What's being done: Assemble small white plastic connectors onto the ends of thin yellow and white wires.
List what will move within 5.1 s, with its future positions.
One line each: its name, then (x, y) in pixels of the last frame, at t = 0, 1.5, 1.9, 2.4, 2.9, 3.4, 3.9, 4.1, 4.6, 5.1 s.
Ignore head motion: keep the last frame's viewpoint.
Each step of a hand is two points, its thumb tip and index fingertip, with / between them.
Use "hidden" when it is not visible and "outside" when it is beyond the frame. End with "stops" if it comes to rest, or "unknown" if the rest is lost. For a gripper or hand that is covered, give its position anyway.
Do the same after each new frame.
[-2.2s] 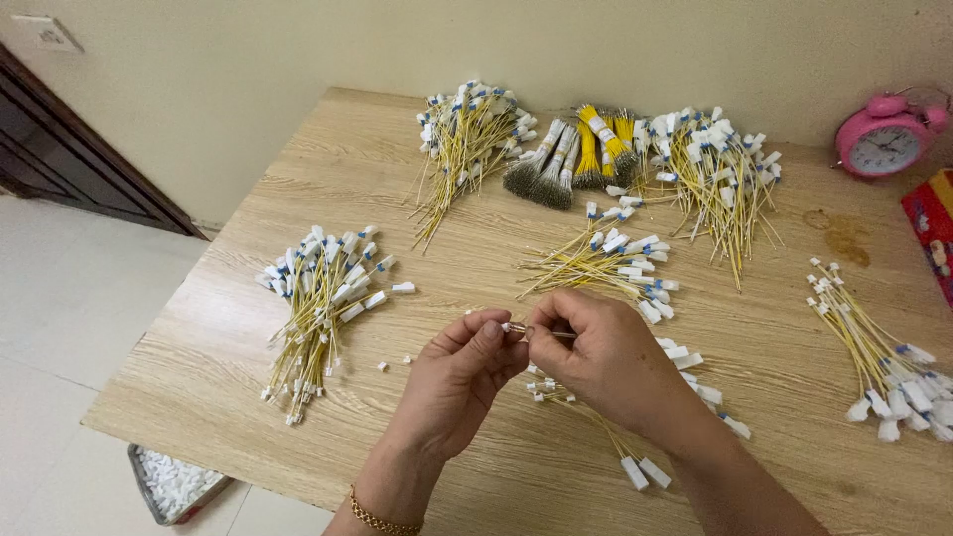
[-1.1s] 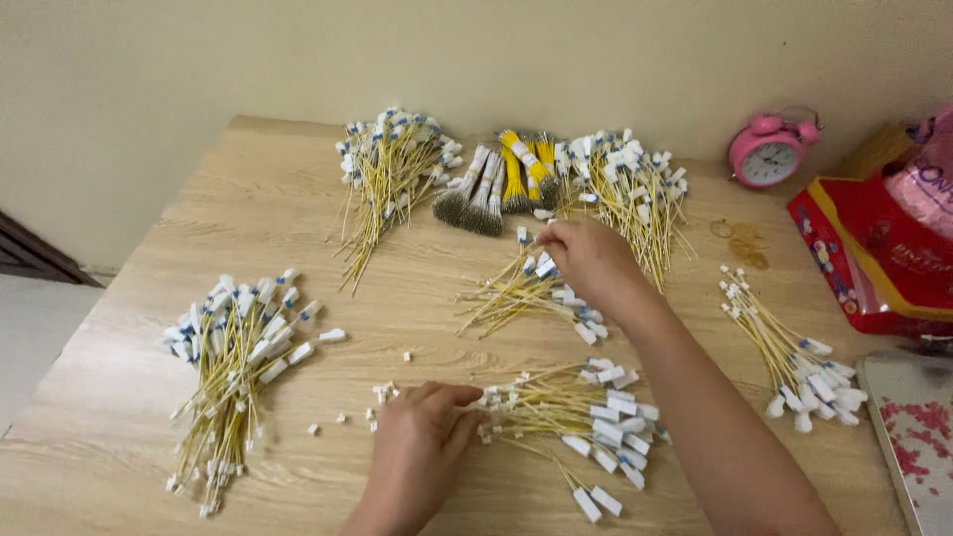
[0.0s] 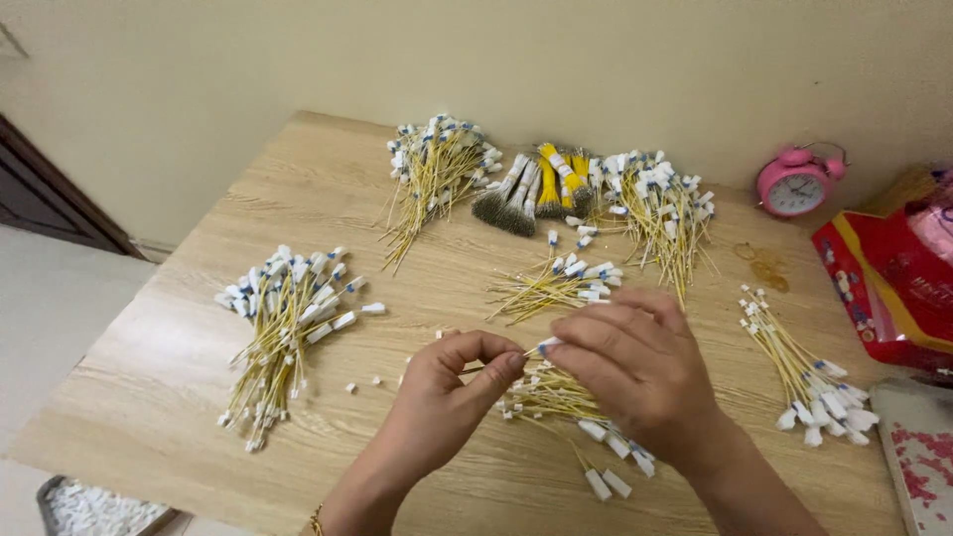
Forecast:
yellow wire with white and blue plug: (530, 351) (490, 368) (496, 363) (533, 357) (525, 355) (532, 355) (533, 358) (533, 359) (535, 367) (542, 374)
small white connector: hidden hidden hidden hidden hidden (469, 349) (484, 358) (484, 358) (481, 360) (484, 367)
left hand: (518, 363)/(526, 370) (465, 371)/(475, 366) (468, 367)/(479, 361) (392, 323)/(402, 307) (433, 334)/(431, 332) (472, 358)/(468, 341) (482, 372)/(489, 357) (479, 371)/(486, 355) (475, 372)/(479, 353) (477, 377)/(485, 359)
right hand: (556, 353)/(551, 351) (496, 371)/(491, 372) (495, 373)/(492, 371) (514, 364)/(513, 366) (506, 360)/(503, 358) (509, 363)/(510, 367) (512, 363)/(508, 369) (510, 365)/(509, 370) (513, 373)/(515, 380) (515, 380)/(513, 385)

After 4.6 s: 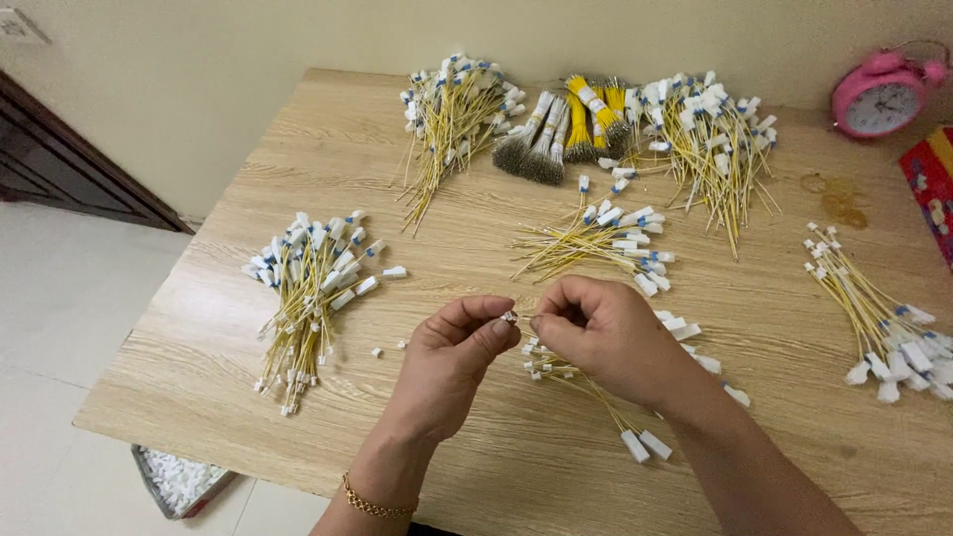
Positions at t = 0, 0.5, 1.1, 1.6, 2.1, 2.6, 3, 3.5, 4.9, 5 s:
yellow wire with white and blue plug: (566, 322) (574, 329) (576, 330) (577, 329) (584, 332) (596, 338) (595, 337) (573, 329) hidden hidden
small white connector: (509, 317) (513, 323) (519, 325) (525, 325) (535, 331) (550, 331) (541, 330) (535, 325) hidden hidden
left hand: (504, 329)/(507, 310) (506, 334)/(513, 316) (513, 335)/(516, 319) (519, 335)/(526, 321) (524, 339)/(531, 327) (542, 343)/(551, 331) (540, 344)/(544, 315) (530, 335)/(537, 324) (537, 343)/(535, 312) (533, 343)/(532, 315)
right hand: (543, 328)/(546, 336) (545, 335)/(544, 340) (544, 338)/(547, 345) (549, 339)/(552, 346) (554, 341)/(552, 346) (566, 343)/(564, 349) (568, 344)/(567, 346) (579, 323)/(573, 323) (634, 167)/(617, 170) (613, 172)/(609, 179)

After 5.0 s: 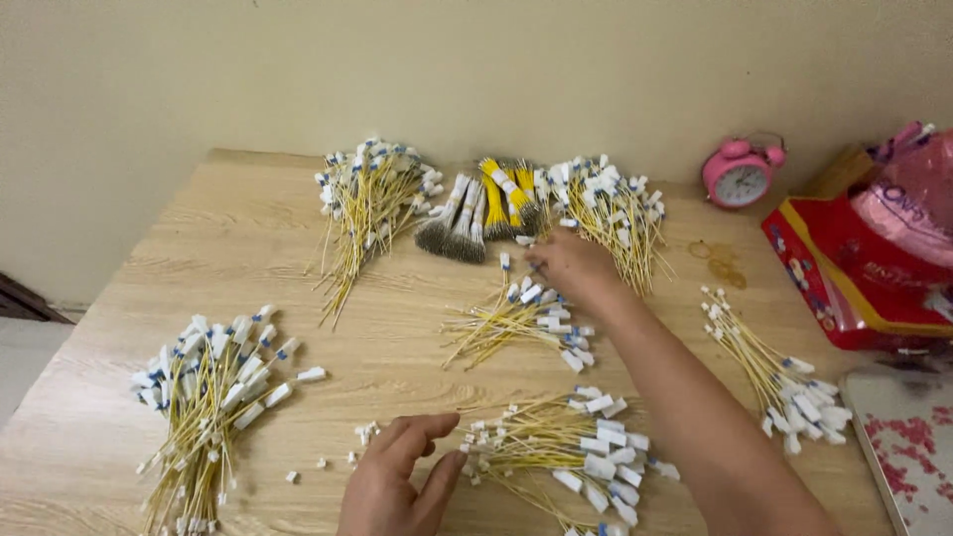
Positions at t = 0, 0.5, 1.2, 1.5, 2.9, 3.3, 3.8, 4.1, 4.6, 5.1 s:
yellow wire with white and blue plug: (524, 277) (507, 366) (485, 475) (446, 491) (460, 467) (471, 454) (482, 447) (502, 440) stops
small white connector: hidden hidden hidden hidden hidden hidden hidden hidden (442, 437) (453, 453)
left hand: (458, 462)/(456, 427) (491, 438)/(463, 383) (433, 499)/(434, 500) (438, 505)/(438, 499) (423, 473)/(433, 468) (407, 481)/(403, 459) (286, 487)/(285, 479) (351, 467)/(360, 458) (431, 444)/(442, 426) (444, 468)/(460, 451)
right hand: (531, 259)/(528, 265) (521, 366)/(517, 353) (533, 494)/(521, 444) (453, 505)/(448, 500) (452, 483)/(449, 484) (458, 477)/(452, 473) (469, 464)/(458, 457) (476, 444)/(471, 454) (486, 452)/(490, 467) (482, 461)/(484, 466)

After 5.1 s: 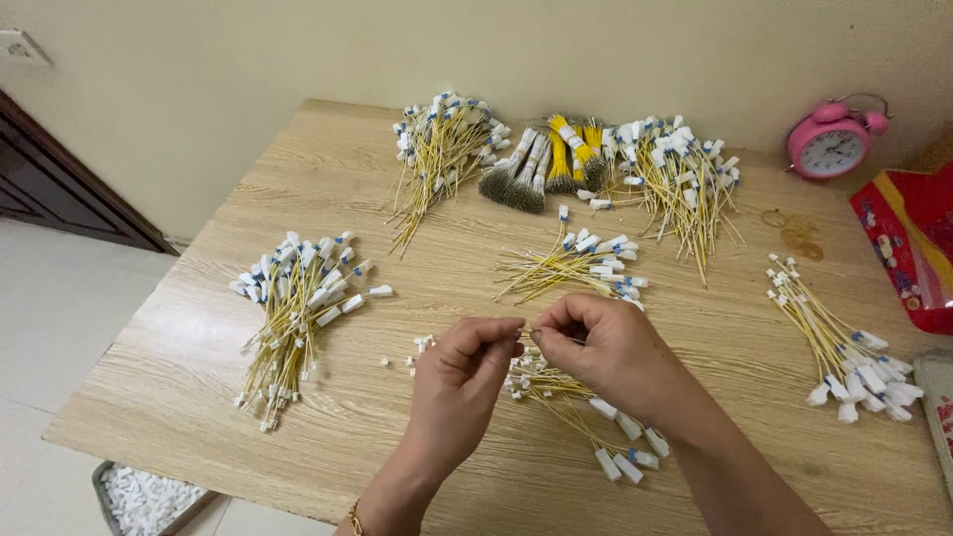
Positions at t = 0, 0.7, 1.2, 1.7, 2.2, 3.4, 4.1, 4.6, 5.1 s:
yellow wire with white and blue plug: (551, 250) (551, 250) (551, 250) (551, 250) (551, 250) (540, 272) (554, 327) (517, 335) (512, 332)
left hand: (510, 345)/(524, 332) (498, 347)/(508, 333) (501, 351)/(514, 336) (513, 354)/(520, 342) (527, 362)/(539, 351) (545, 307)/(539, 274) (491, 362)/(503, 360) (489, 348)/(496, 342) (491, 342)/(498, 343)
right hand: (543, 345)/(543, 350) (540, 353)/(543, 361) (541, 355)/(544, 365) (539, 354)/(538, 362) (549, 351)/(552, 364) (549, 284)/(562, 273) (638, 292)/(644, 297) (522, 343)/(519, 351) (507, 342)/(503, 341)

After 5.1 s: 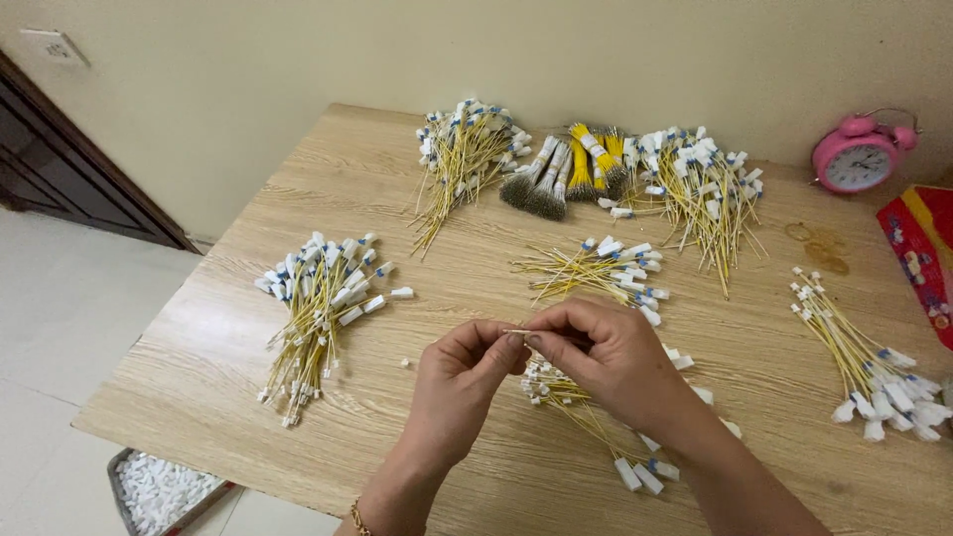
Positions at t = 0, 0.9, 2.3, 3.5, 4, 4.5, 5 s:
yellow wire with white and blue plug: (539, 333) (551, 341) (573, 344) (577, 350) (574, 352) hidden hidden
yellow wire with white and blue plug: hidden hidden hidden hidden hidden (570, 251) (554, 311)
small white connector: hidden hidden (525, 344) (528, 344) (547, 352) hidden hidden
left hand: (517, 343)/(524, 345) (511, 343)/(518, 339) (513, 350)/(520, 336) (517, 354)/(520, 342) (538, 367)/(546, 358) (526, 367)/(530, 345) (569, 330)/(563, 306)
right hand: (534, 344)/(530, 342) (542, 351)/(535, 353) (550, 350)/(554, 360) (547, 357)/(548, 361) (563, 350)/(569, 361) (594, 235)/(579, 237) (585, 304)/(571, 284)

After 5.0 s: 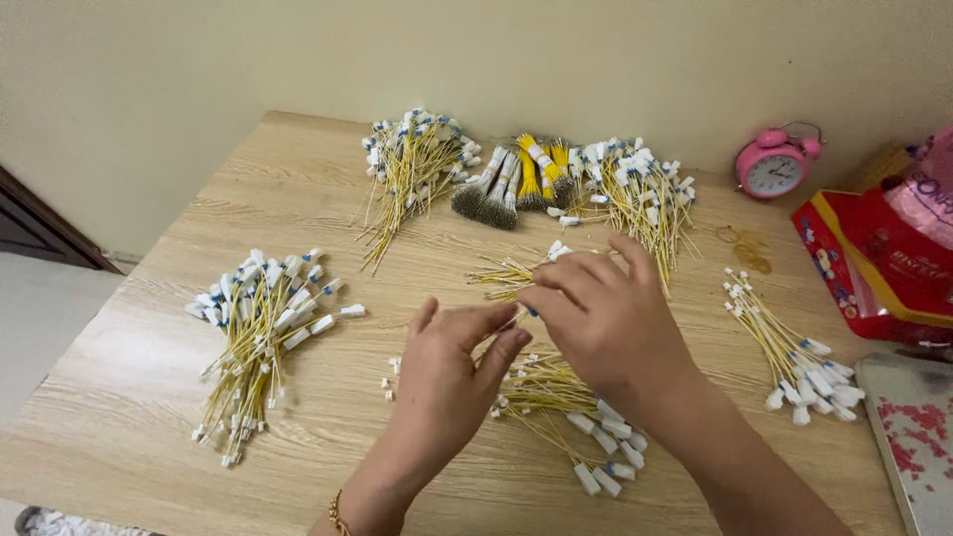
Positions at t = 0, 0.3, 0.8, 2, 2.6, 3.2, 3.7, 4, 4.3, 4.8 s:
yellow wire with white and blue plug: (509, 322) (519, 334) (491, 355) (516, 355) (508, 361) (493, 373) (512, 358) (508, 366) (523, 362) (529, 365)
small white connector: hidden hidden hidden hidden hidden hidden (381, 385) (392, 394) (413, 391) (482, 363)
left hand: (524, 340)/(518, 316) (457, 371)/(462, 370) (467, 372)/(472, 357) (459, 367)/(464, 346) (467, 374)/(472, 363) (454, 375)/(457, 381) (381, 400)/(378, 381) (385, 396)/(391, 394) (408, 403)/(400, 399) (466, 365)/(477, 357)
right hand: (539, 314)/(524, 294) (598, 322)/(582, 294) (490, 362)/(490, 363) (497, 363)/(493, 367) (494, 366)/(490, 372) (484, 381)/(478, 384) (500, 367)/(492, 364) (493, 373)/(488, 376) (502, 374)/(501, 379) (507, 374)/(505, 380)

